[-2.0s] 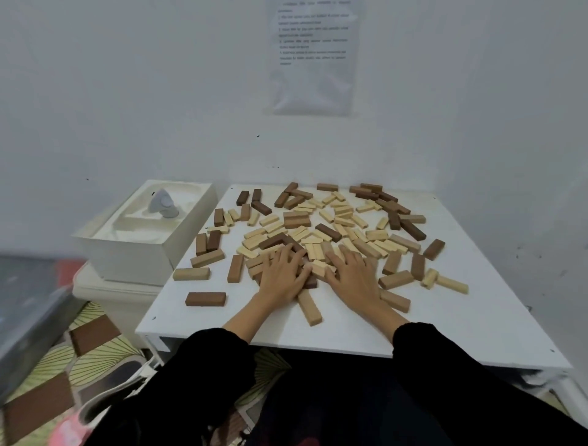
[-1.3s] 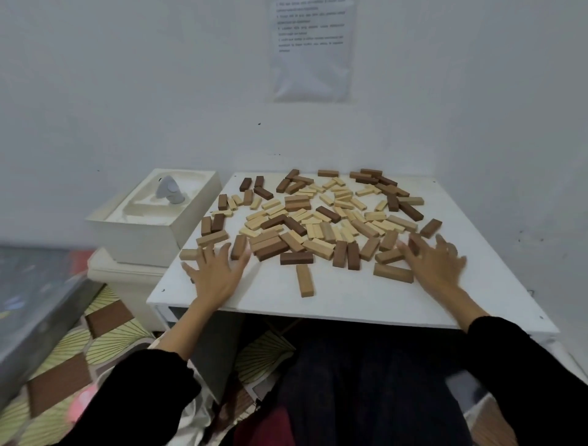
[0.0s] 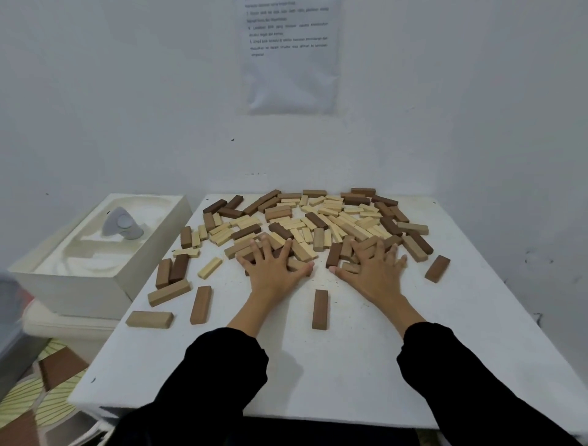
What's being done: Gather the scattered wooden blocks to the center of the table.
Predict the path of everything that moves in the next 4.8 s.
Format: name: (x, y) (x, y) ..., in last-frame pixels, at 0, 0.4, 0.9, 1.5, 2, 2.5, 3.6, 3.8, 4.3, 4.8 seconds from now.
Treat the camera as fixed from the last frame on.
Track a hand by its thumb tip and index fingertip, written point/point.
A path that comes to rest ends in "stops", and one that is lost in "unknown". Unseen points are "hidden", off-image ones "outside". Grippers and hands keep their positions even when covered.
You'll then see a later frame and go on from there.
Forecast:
brown wooden block: (437, 269) (437, 269) (437, 269) (437, 269) (427, 253) (416, 238) (427, 243) stops
brown wooden block: (321, 309) (321, 309) (321, 304) (324, 286) (326, 274) stops
beige wooden block: (150, 319) (150, 319) (172, 267) (176, 227) (177, 223) (179, 224) hidden hidden hidden hidden
left hand: (310, 262)/(288, 236) (256, 248)/(247, 236) (230, 284)/(194, 262) (240, 250)/(220, 235) (238, 241)/(224, 230) (240, 240)/(224, 231) (200, 225)/(181, 225) (212, 222)/(190, 223) (240, 217)/(210, 197) (234, 216)/(211, 216)
right hand: (332, 267)/(352, 236) (337, 258)/(353, 250) (295, 315)/(302, 277) (297, 276)/(302, 260) (375, 245)/(392, 239) (359, 250)/(377, 237) (351, 246)/(360, 247) (350, 246)/(358, 248) stops

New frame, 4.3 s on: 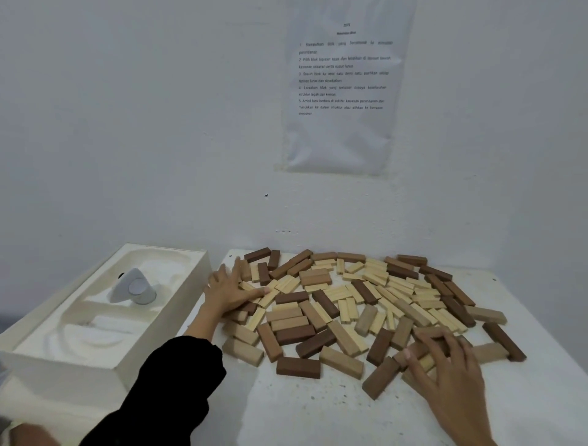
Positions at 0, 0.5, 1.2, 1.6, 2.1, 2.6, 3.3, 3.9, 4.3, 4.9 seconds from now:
pile of wooden blocks: (354, 308) (349, 311) (359, 310) (358, 310) (360, 316) (358, 317) (372, 313) (363, 312) stops
left hand: (270, 286)/(235, 256) (262, 282)/(234, 280) (343, 275)/(331, 284) (304, 280)/(293, 272) (269, 390)/(264, 312) (264, 362)/(250, 315) (366, 282)/(336, 265) (265, 258)/(242, 253) (286, 262)/(255, 246) (283, 263)/(260, 265)
right hand: (410, 347)/(413, 339) (411, 346)/(416, 341) (411, 356)/(415, 344) (413, 356)/(417, 346) (410, 358)/(420, 346) (409, 359)/(418, 344) (412, 360)/(415, 352) (411, 359)/(416, 348) (410, 358)/(414, 342) (409, 357)/(414, 343)

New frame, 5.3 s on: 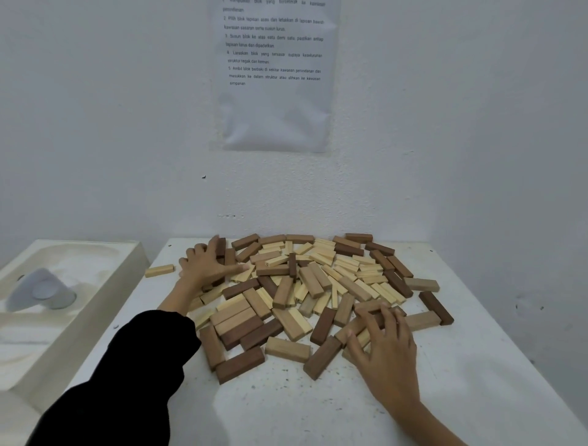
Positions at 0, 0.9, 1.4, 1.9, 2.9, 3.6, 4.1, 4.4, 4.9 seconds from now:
dark brown wooden block: (220, 247) (217, 247) (217, 245) (244, 234) hidden hidden hidden hidden hidden
left hand: (250, 264)/(217, 239) (225, 248)/(203, 239) (229, 245)/(211, 250) (262, 237)/(249, 233) (207, 277)/(184, 265) (241, 294)/(226, 259) (227, 275)/(204, 274) (208, 268)/(195, 287) (287, 239)/(272, 256)
right hand: (352, 331)/(358, 316) (351, 331)/(357, 318) (350, 331)/(357, 314) (351, 332)/(356, 316) (384, 308)/(373, 301) (370, 315)/(358, 310) stops

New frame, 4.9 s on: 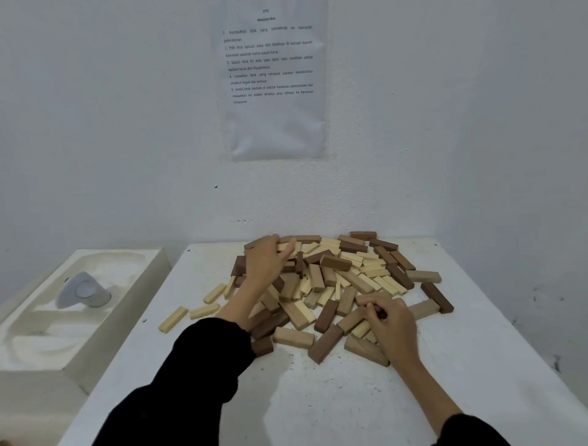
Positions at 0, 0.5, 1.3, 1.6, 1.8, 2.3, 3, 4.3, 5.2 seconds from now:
pile of wooden blocks: (322, 285) (322, 285) (319, 297) (317, 297) (318, 297) (316, 296) (318, 292) (316, 288) (314, 282)
brown wooden block: (436, 297) (436, 297) (410, 308) (398, 314) (400, 310) hidden hidden hidden hidden
dark brown wooden block: (262, 347) (262, 347) (264, 358) (271, 358) (268, 360) (260, 364) stops
brown wooden block: (325, 344) (325, 344) (325, 344) (322, 356) (321, 355) hidden hidden hidden hidden
left hand: (291, 238)/(279, 254) (235, 268)/(223, 269) (259, 379)/(248, 299) (297, 387)/(298, 324) (336, 385)/(327, 320) (349, 378)/(342, 316) (367, 368)/(351, 322) (324, 279)/(313, 283) (284, 291)/(279, 276)
right hand: (369, 305)/(358, 301) (373, 304)/(363, 301) (355, 370)/(353, 301) (331, 372)/(330, 326) (343, 339)/(350, 324) (389, 401)/(362, 317) (372, 368)/(367, 316) (378, 313)/(385, 295) (324, 312)/(321, 292)

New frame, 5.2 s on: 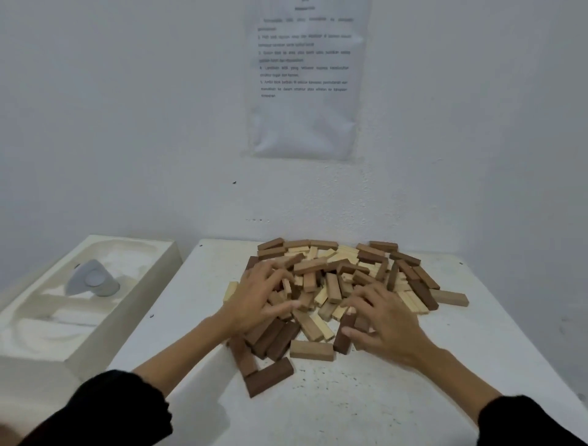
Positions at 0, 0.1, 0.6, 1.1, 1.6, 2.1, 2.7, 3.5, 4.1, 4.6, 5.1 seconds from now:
dark brown wooden block: (269, 377) (269, 377) (272, 379) (294, 362) (296, 356) (293, 362) (303, 375) (288, 365) (312, 358) (309, 352) (307, 351)
left hand: (300, 300)/(294, 282) (278, 326)/(278, 292) (257, 400)/(252, 312) (288, 381)/(294, 338) (284, 368)/(290, 320) (262, 353)/(270, 314) (257, 323)/(235, 298) (231, 366)/(234, 320) (233, 367)/(219, 350) (274, 353)/(254, 312) (272, 337)/(273, 317)
right hand: (341, 327)/(337, 304) (332, 358)/(322, 311) (333, 359)/(357, 341) (347, 334)/(367, 330) (337, 267)/(350, 260) (282, 364)/(275, 324) (283, 387)/(280, 327) (271, 378)/(285, 350) (297, 365)/(306, 334) (302, 360)/(312, 334) (304, 359)/(307, 330)

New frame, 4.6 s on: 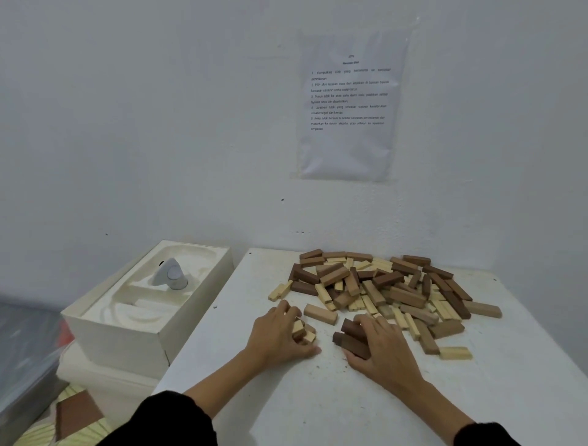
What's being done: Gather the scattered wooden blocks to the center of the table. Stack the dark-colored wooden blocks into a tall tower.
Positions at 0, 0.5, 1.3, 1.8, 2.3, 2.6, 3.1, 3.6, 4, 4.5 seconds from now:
left hand: (320, 343)/(301, 309) (318, 330)/(318, 314) (359, 254)/(350, 244) (337, 267)/(337, 266) (326, 347)/(322, 322) (326, 350)/(321, 329) (328, 355)/(319, 328) (325, 357)/(318, 337) (325, 358)/(320, 336) (374, 334)/(383, 314)
right hand: (345, 350)/(353, 329) (346, 349)/(349, 325) (381, 257)/(379, 258) (385, 276)/(373, 276) (391, 368)/(386, 345) (391, 367)/(385, 342) (392, 376)/(383, 343) (388, 370)/(387, 346) (407, 357)/(414, 335) (422, 354)/(421, 338)

